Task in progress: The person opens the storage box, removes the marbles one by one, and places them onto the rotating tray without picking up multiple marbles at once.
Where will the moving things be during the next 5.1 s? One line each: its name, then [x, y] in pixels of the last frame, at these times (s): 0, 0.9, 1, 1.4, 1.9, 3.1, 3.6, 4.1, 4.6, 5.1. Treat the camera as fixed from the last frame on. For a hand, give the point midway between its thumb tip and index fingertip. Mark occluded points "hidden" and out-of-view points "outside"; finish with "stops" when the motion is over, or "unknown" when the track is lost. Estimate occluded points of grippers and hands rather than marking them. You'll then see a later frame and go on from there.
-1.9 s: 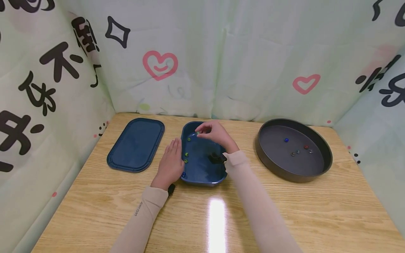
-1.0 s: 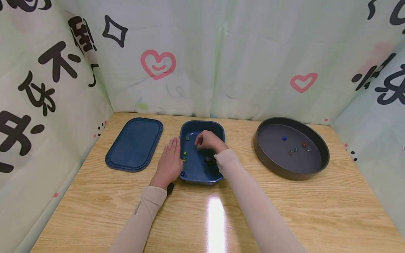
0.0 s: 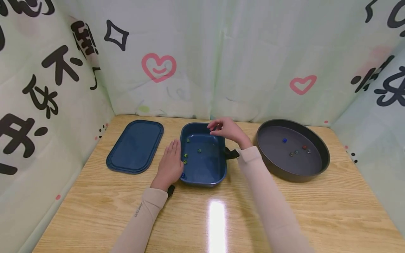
blue marble: [284, 140] [284, 140] [284, 140] [284, 140] [284, 140] [284, 140] [285, 140] [287, 139] [292, 131] [283, 124]
right hand: [214, 131] [271, 112] [276, 113] [287, 120] [289, 128] [287, 140] [287, 142] [289, 140] [293, 132] [284, 126]

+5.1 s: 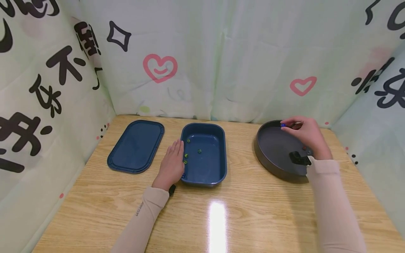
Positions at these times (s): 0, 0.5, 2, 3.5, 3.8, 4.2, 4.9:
blue marble: [283, 125] [265, 120] [192, 133] [192, 143] [189, 144] stops
right hand: [285, 127] [267, 122] [197, 134] [197, 143] [197, 139] [200, 133] [221, 122]

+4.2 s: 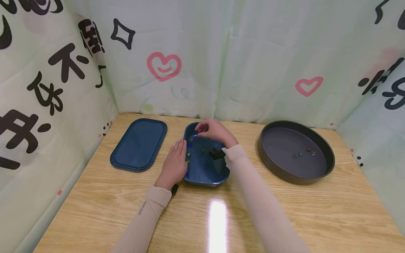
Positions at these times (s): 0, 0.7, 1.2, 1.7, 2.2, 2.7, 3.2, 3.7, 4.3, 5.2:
clear teal marble: [300, 154] [300, 154] [300, 154] [300, 154] [300, 154] [300, 154] [300, 154] [300, 153] [300, 154] [302, 140]
right hand: [203, 133] [224, 122] [258, 117] [291, 122] [300, 132] [303, 139] [305, 147] [304, 152] [304, 154] [303, 140]

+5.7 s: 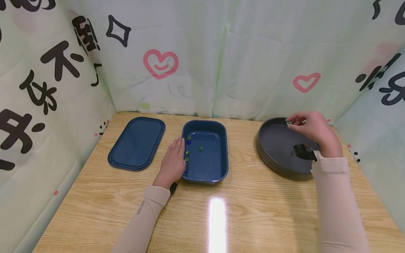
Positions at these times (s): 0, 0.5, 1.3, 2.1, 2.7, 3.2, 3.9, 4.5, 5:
clear teal marble: [289, 124] [269, 118] [218, 119] [197, 131] [203, 137] [205, 140] [205, 139] hidden hidden
right hand: [291, 125] [271, 120] [223, 120] [202, 131] [208, 138] [210, 140] [210, 136] [218, 129] [238, 124]

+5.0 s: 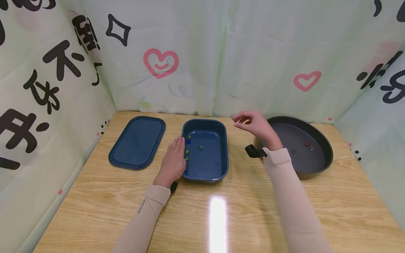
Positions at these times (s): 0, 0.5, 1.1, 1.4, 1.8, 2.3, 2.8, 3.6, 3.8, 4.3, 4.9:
dark amber glass marble: [294, 151] [294, 151] [294, 151] [294, 151] [294, 151] [294, 151] [293, 149] [294, 151] [294, 151] [294, 143] [288, 129]
right hand: [238, 123] [269, 123] [289, 127] [293, 133] [296, 138] [297, 143] [297, 148] [297, 151] [297, 150] [296, 144] [290, 130]

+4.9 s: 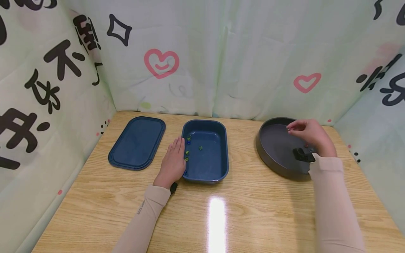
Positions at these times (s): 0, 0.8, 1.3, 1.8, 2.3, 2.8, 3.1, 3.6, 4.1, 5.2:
dark amber glass marble: [289, 130] [264, 120] [242, 119] [222, 122] [209, 129] [206, 134] [206, 136] [207, 141] [207, 146] [206, 147]
right hand: [290, 131] [267, 121] [246, 119] [226, 122] [214, 128] [211, 133] [211, 136] [212, 141] [212, 147] [215, 134]

